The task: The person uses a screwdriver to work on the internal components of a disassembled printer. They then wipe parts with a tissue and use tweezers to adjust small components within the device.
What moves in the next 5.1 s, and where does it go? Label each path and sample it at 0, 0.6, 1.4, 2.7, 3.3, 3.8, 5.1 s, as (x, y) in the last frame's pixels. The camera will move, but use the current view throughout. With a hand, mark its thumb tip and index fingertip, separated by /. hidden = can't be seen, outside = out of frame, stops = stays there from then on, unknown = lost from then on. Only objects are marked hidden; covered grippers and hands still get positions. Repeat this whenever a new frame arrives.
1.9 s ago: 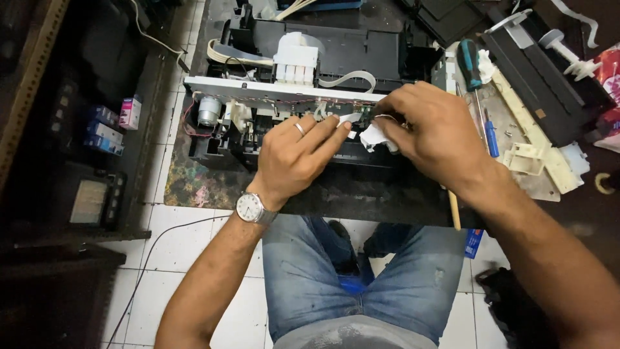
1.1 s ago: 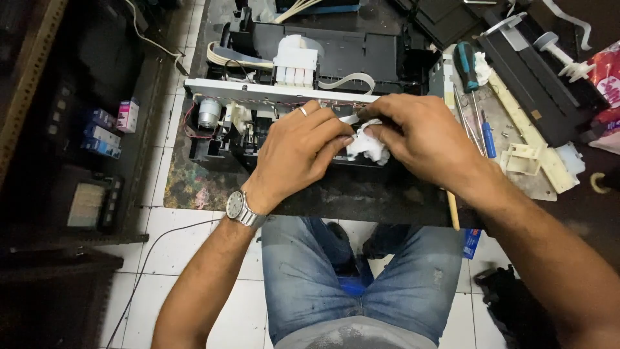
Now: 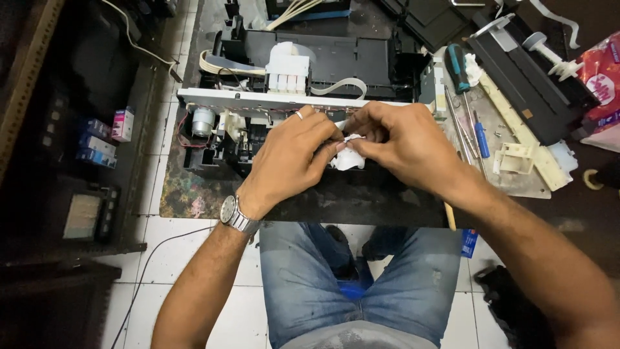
crumpled white tissue: (349, 155) (357, 156) (480, 104) stops
left hand: (338, 145)/(337, 144) (338, 143)/(338, 142) (362, 127)/(354, 126) (362, 122)/(353, 126) (363, 122)/(352, 126) (365, 122)/(355, 124) (366, 114)/(362, 112)
right hand: (354, 146)/(350, 128) (360, 149)/(363, 130) (482, 112)/(506, 83) (450, 127)/(459, 99) (449, 128)/(457, 99) (449, 123)/(458, 91) (441, 125)/(427, 98)

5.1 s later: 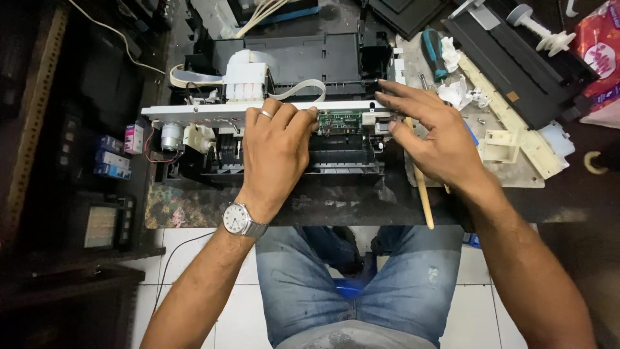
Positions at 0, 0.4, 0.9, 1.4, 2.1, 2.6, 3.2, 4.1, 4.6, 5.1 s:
curved metal tweezers: (439, 167) (439, 167) (439, 167) (439, 167) (439, 167) (439, 167) (439, 167) (452, 137) (447, 161) (426, 154)
disassembled printer: (279, 110) (279, 110) (279, 110) (279, 110) (279, 110) (279, 110) (279, 110) (277, 111) (267, 100) (258, 93)
left hand: (314, 117)/(310, 116) (314, 117)/(310, 117) (269, 204)/(262, 196) (297, 245)/(295, 239) (302, 253)/(322, 241) (346, 297)/(352, 296) outside/(392, 336) (329, 174)/(316, 175) (315, 163)/(300, 160) (307, 153)/(282, 153)
right hand: (393, 122)/(377, 95) (390, 126)/(377, 95) (446, 174)/(447, 156) (344, 274)/(350, 278) (317, 323)/(312, 272) (359, 255)/(357, 244) (360, 260)/(358, 254) (440, 144)/(456, 143) (438, 164)/(440, 152) (422, 159)/(424, 148)

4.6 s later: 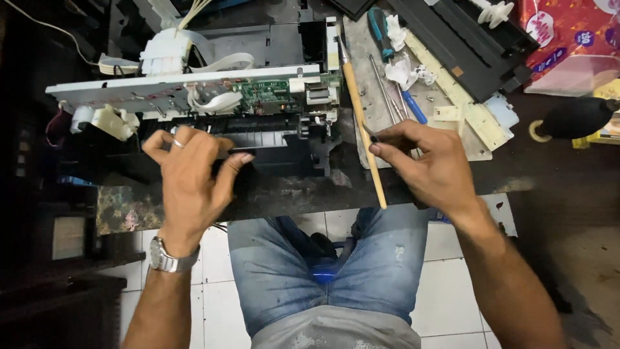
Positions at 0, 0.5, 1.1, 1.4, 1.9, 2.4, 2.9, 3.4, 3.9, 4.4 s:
curved metal tweezers: (382, 142) (359, 136) (352, 130) (355, 135) (351, 135) (350, 132) (353, 136) (338, 150) (338, 176) (332, 169)
disassembled printer: (208, 92) (195, 85) (198, 83) (198, 82) (199, 85) (199, 86) (199, 86) (201, 86) (209, 104) (212, 111)
left hand: (250, 153)/(233, 151) (233, 143)/(210, 145) (234, 142)/(212, 143) (232, 142)/(210, 142) (234, 143)/(211, 143) (234, 142)/(212, 144) (233, 142)/(212, 146) (235, 146)/(214, 148) (251, 168)/(238, 168) (256, 173)/(245, 174)
right hand: (373, 145)/(374, 133) (354, 141)/(357, 130) (346, 135)/(348, 124) (347, 142)/(351, 130) (344, 137)/(346, 127) (342, 132)/(345, 120) (354, 141)/(356, 137) (343, 163)/(343, 147) (337, 174)/(335, 170) (331, 172)/(331, 169)

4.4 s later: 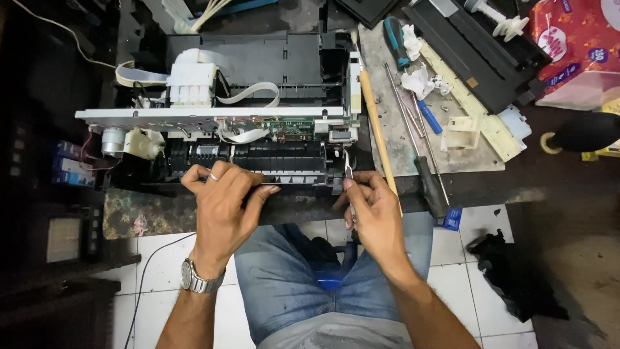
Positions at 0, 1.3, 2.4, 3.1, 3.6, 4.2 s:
curved metal tweezers: (349, 179) (362, 161) (352, 161) (354, 162) (349, 163) (346, 167)
disassembled printer: (228, 118) (232, 119) (232, 122) (233, 125) (227, 120) (214, 107)
left hand: (278, 184)/(268, 185) (270, 185)/(263, 186) (266, 186)/(258, 186) (267, 189)/(258, 188) (255, 185)/(246, 185) (200, 174)/(188, 176)
right hand: (349, 182)/(347, 179) (360, 160)/(352, 157) (353, 159)/(347, 157) (353, 162)/(350, 158) (355, 167)/(350, 161) (359, 177)/(356, 162)

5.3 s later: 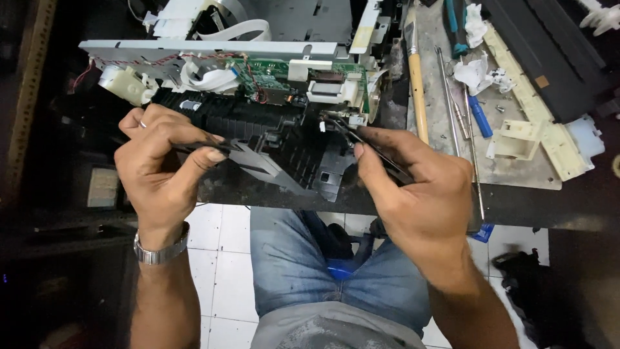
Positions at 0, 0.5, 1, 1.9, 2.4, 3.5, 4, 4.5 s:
curved metal tweezers: (366, 146) (374, 150) (381, 177) (381, 199) (364, 183) (374, 195) (374, 181) (370, 180)
disassembled printer: (237, 78) (240, 78) (253, 98) (253, 105) stops
left hand: (224, 146)/(214, 153) (228, 150)/(215, 156) (269, 174)/(256, 176) (362, 246)/(363, 242) (352, 237)/(355, 231) (346, 221)/(342, 207) (363, 258)/(367, 246) (362, 239)/(360, 210)
right hand: (361, 150)/(367, 130) (378, 163)/(380, 145) (384, 183)/(383, 172) (372, 199)/(382, 189) (371, 179)/(357, 165) (379, 208)/(378, 196) (383, 193)/(382, 179) (385, 186)/(379, 178)

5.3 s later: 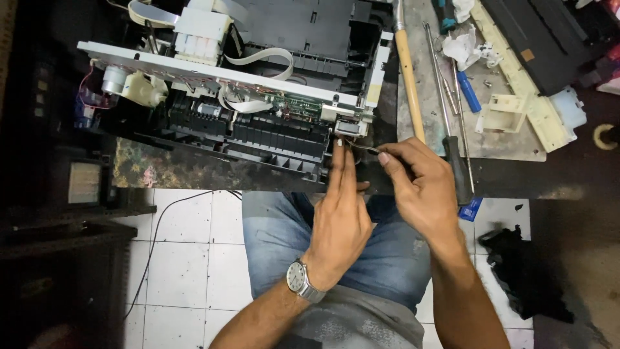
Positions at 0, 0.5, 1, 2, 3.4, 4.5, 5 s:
curved metal tweezers: (373, 150) (372, 151) (371, 149) (368, 158) (354, 157) stops
left hand: (355, 193)/(354, 151) (356, 192)/(354, 151) (354, 196)/(354, 145) (361, 184)/(352, 143) (324, 185)/(303, 159) (324, 184)/(308, 168) (324, 184)/(309, 168)
right hand: (384, 148)/(377, 147) (387, 150)/(381, 151) (388, 152)/(381, 149) (375, 167)/(372, 157) (360, 165)/(356, 162) (355, 168)/(353, 169) (356, 167)/(354, 167)

